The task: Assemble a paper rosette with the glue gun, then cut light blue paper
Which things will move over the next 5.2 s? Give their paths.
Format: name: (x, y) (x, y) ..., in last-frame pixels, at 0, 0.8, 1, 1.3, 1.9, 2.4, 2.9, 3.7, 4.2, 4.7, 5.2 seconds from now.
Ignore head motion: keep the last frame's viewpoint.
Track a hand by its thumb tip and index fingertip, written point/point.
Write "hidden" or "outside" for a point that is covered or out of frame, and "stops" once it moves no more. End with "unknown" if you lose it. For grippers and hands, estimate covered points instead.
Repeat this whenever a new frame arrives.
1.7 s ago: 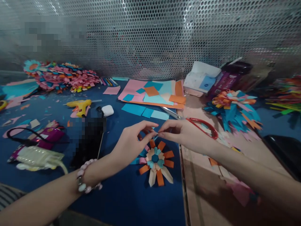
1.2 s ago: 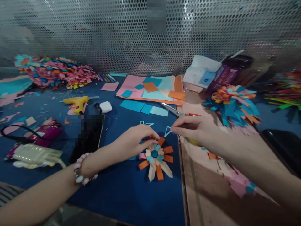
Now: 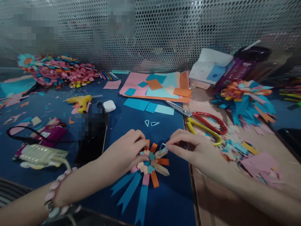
small light blue paper triangle: (163, 148) (159, 144) (157, 145) (157, 154) (155, 155) (154, 157) (154, 157) (151, 150) (152, 147) stops
left hand: (147, 156)/(146, 152) (145, 157)/(143, 153) (144, 155)/(144, 153) (143, 155)/(144, 157) (143, 155)/(145, 161) (143, 155)/(144, 162) (143, 155)/(143, 162) (145, 154)/(145, 156) (148, 155)/(147, 152) (147, 157)/(148, 158) (146, 158)/(148, 159)
right hand: (167, 144)/(165, 148) (162, 140)/(162, 143) (160, 140)/(159, 144) (159, 147)/(156, 150) (158, 147)/(154, 149) (158, 150)/(154, 152) (157, 149)/(154, 152) (156, 147)/(152, 148) (157, 141)/(152, 143) (151, 142)/(148, 144) (154, 140)/(150, 142)

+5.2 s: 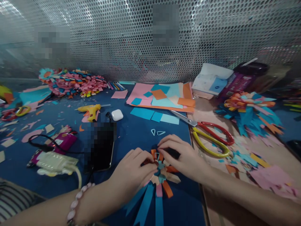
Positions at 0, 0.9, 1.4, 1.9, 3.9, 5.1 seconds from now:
yellow hot glue gun: (91, 110) (91, 110) (91, 110) (91, 110) (89, 103) (235, 162)
small light blue paper triangle: (161, 133) (161, 133) (161, 133) (160, 134) (168, 136) (169, 136)
left hand: (155, 168)/(157, 169) (155, 167)/(157, 166) (154, 167)/(156, 167) (150, 160)/(149, 154) (104, 102)/(92, 89) (166, 135)/(169, 135)
right hand: (162, 150)/(159, 152) (163, 152)/(160, 155) (166, 145)/(161, 146) (164, 138)/(160, 133) (172, 138)/(172, 138) (234, 190)/(213, 187)

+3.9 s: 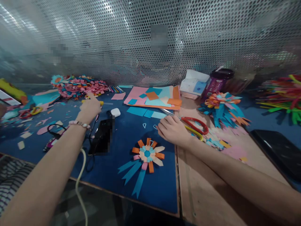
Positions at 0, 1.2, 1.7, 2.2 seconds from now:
yellow hot glue gun: (93, 103) (200, 138) (199, 136) (195, 142)
left hand: (105, 101)/(96, 91) (154, 127)/(157, 127) (155, 127)/(157, 128) (156, 130)/(157, 130)
right hand: (157, 128)/(159, 129) (191, 155)/(180, 156) (190, 151)/(184, 159) (184, 156)/(183, 170)

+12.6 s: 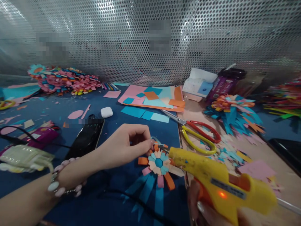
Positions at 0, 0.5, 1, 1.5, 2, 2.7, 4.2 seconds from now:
paper rosette with blue ribbon tails: (159, 163) (159, 163) (159, 163) (159, 163) (159, 163) (159, 163) (159, 197)
yellow hot glue gun: hidden hidden (253, 110) (102, 76) (82, 106) stops
small light blue paper triangle: (155, 141) (156, 139) (159, 136) (120, 119) (114, 101) (153, 140) (150, 160)
left hand: (155, 142)/(146, 149) (155, 140)/(148, 148) (153, 137)/(148, 148) (107, 119)/(114, 134) (104, 102)/(108, 117) (152, 142)/(148, 148) (148, 160)/(144, 167)

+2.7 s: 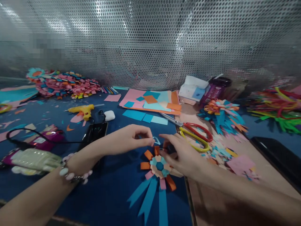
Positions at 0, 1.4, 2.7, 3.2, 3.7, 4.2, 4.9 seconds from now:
paper rosette with blue ribbon tails: (160, 166) (161, 188) (158, 187) (159, 188) (160, 190) stops
small light blue paper triangle: (157, 141) (154, 158) (153, 166) (150, 148) (150, 140) (151, 136) (153, 165)
left hand: (156, 143)/(152, 148) (153, 158)/(149, 165) (151, 167)/(146, 172) (149, 150)/(143, 157) (150, 141)/(147, 148) (150, 139)/(147, 144) (151, 166)/(145, 179)
right hand: (163, 152)/(159, 137) (166, 177)/(162, 175) (167, 180)/(159, 176) (162, 180)/(155, 176) (161, 175)/(157, 177) (163, 177)/(159, 177) (171, 181)/(167, 188)

